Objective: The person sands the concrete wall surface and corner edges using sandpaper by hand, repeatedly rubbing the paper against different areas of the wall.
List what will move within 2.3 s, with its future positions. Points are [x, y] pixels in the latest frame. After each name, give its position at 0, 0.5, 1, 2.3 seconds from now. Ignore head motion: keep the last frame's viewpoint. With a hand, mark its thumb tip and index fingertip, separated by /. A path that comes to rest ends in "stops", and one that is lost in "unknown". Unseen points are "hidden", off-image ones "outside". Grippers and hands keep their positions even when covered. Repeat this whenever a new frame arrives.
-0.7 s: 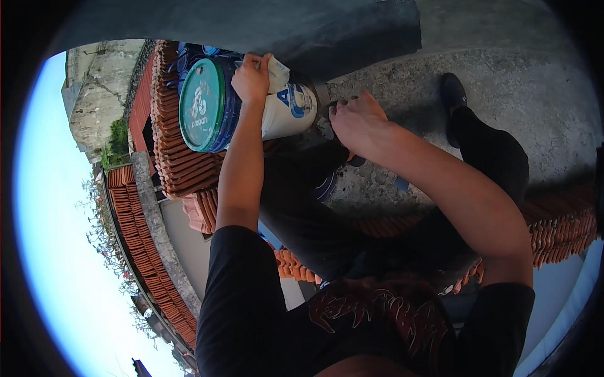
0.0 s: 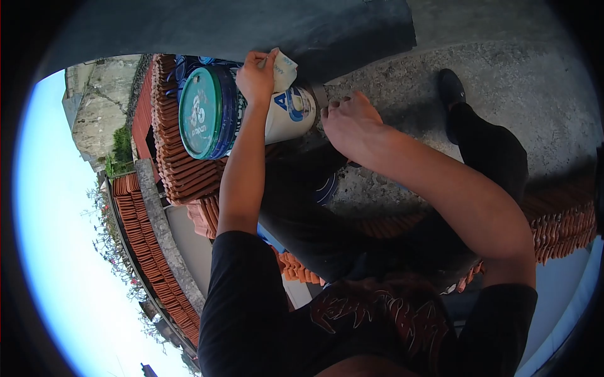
folded pale sandpaper: [284, 71] [283, 73] [278, 80] [308, 65]
left hand: [274, 52]/[262, 60] [273, 54]/[261, 62] [271, 64]/[262, 71] [298, 51]/[289, 60]
right hand: [356, 153]/[335, 114] [355, 153]/[336, 114] [354, 156]/[336, 115] [341, 133]/[335, 120]

